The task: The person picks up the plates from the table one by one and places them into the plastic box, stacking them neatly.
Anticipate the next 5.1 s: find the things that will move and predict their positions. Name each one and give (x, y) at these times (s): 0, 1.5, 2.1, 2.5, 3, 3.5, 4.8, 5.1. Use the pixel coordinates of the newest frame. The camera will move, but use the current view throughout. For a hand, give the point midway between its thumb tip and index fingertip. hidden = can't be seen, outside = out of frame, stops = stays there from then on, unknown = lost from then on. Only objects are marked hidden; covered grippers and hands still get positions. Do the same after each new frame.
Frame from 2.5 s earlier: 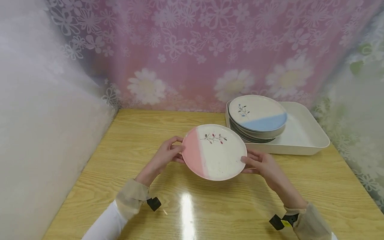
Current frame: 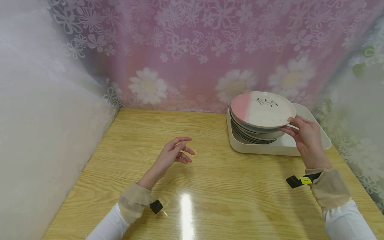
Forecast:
right hand: (294, 116) (293, 115) (290, 117) (285, 117) (284, 117) (285, 117) (292, 119) (293, 119)

